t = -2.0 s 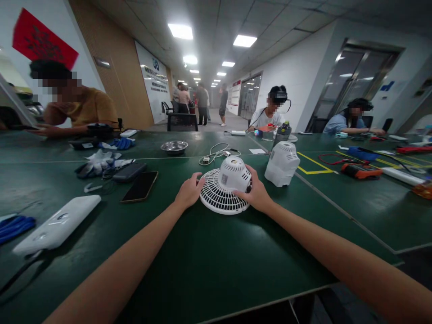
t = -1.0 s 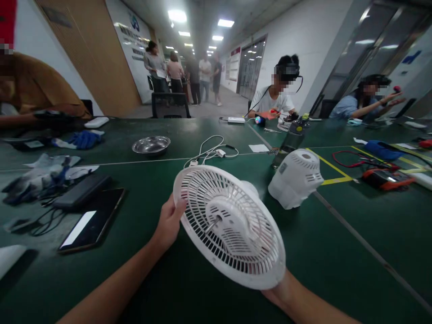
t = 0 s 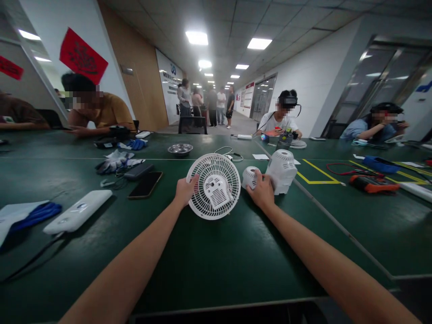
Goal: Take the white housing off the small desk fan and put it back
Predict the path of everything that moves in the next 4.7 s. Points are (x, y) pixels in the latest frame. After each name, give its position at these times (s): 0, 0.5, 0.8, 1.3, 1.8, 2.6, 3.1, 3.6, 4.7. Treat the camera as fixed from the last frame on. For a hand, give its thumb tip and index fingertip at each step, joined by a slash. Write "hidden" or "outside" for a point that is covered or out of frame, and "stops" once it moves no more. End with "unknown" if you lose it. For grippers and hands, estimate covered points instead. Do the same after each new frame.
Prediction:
white desk fan grille with motor: (213, 186) (210, 186) (209, 187) (209, 188) (210, 188) (210, 188) (211, 188) (205, 190) (210, 210)
stack of white motor housings: (281, 171) (278, 171) (287, 163) (260, 170) (287, 176) (276, 200) stops
white vented motor housing: hidden hidden hidden hidden hidden (290, 157) (244, 178) (238, 186) (238, 186)
left hand: (198, 176)/(199, 178) (194, 176)/(195, 179) (192, 177)/(193, 180) (195, 176)/(196, 180) (196, 176)/(196, 180) (197, 176)/(197, 178) (197, 175)/(197, 178) (188, 171)/(192, 179) (199, 183)/(203, 186)
right hand: (249, 185)/(256, 170) (271, 180)/(293, 168) (276, 171)/(301, 167) (256, 173)/(276, 163) (283, 172)/(302, 163) (281, 170)/(305, 158) (240, 186)/(251, 179) (233, 188)/(225, 187) (233, 193)/(230, 184)

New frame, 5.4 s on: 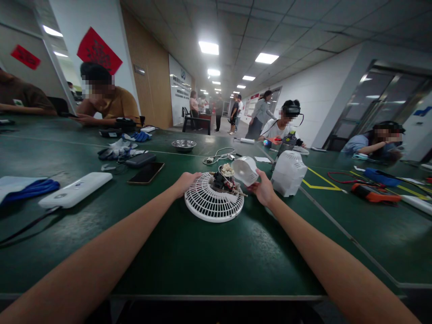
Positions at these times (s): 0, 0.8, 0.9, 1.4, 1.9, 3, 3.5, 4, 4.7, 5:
white desk fan grille with motor: (214, 195) (212, 204) (212, 204) (212, 204) (212, 204) (212, 204) (212, 204) (218, 202) (221, 203) (222, 203)
white vented motor housing: (246, 172) (224, 175) (224, 175) (226, 177) (225, 179) stops
left hand: (203, 174)/(202, 179) (218, 185)/(219, 168) (219, 189)/(219, 170) (218, 192)/(219, 174) (217, 193)/(218, 175) (218, 193)/(218, 178) (217, 192)/(216, 179) (216, 188)/(219, 170) (221, 196)/(223, 164) (219, 197)/(224, 164)
right hand: (256, 170)/(251, 173) (233, 188)/(237, 166) (233, 189)/(236, 166) (235, 189)/(237, 168) (231, 193)/(235, 168) (231, 192)/(233, 168) (231, 193)/(234, 168) (232, 193)/(237, 163) (236, 199)/(231, 167) (236, 199)/(231, 169)

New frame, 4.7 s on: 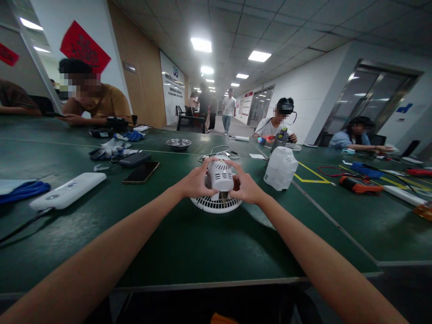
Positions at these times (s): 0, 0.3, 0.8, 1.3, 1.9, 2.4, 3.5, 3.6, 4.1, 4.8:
white desk fan grille with motor: (216, 196) (217, 196) (219, 193) (218, 191) (218, 174) (221, 178) (211, 175) stops
stack of white motor housings: (280, 169) (280, 169) (280, 169) (280, 169) (280, 169) (280, 169) (280, 165) (280, 166) (279, 165) (261, 161)
white vented motor housing: (220, 177) (220, 177) (226, 173) (228, 171) (231, 180) hidden (253, 176) (253, 176) (253, 176) hidden
left hand: (216, 192)/(218, 160) (215, 193)/(219, 161) (220, 185)/(213, 156) (201, 169)/(201, 173) (201, 164)/(204, 170) (204, 165)/(204, 171) (198, 169)/(197, 174) stops
right hand: (230, 193)/(226, 163) (231, 194)/(226, 165) (230, 182)/(236, 157) (229, 186)/(236, 162) (237, 171)/(224, 177) unknown

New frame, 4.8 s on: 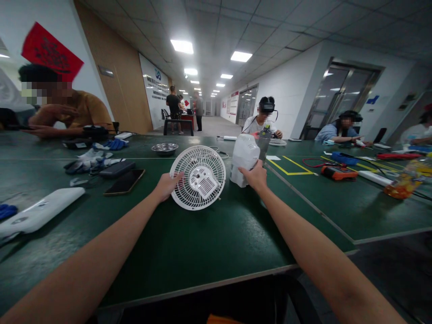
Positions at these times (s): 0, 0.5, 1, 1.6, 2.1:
stack of white motor housings: (245, 159) (267, 156) (269, 161) (266, 167) (266, 167)
white vented motor housing: hidden hidden hidden (270, 145) (234, 168)
right hand: (241, 167)/(255, 161) (263, 164)/(277, 157) (270, 160)/(284, 154) (269, 156)/(285, 146) (238, 172)/(244, 164)

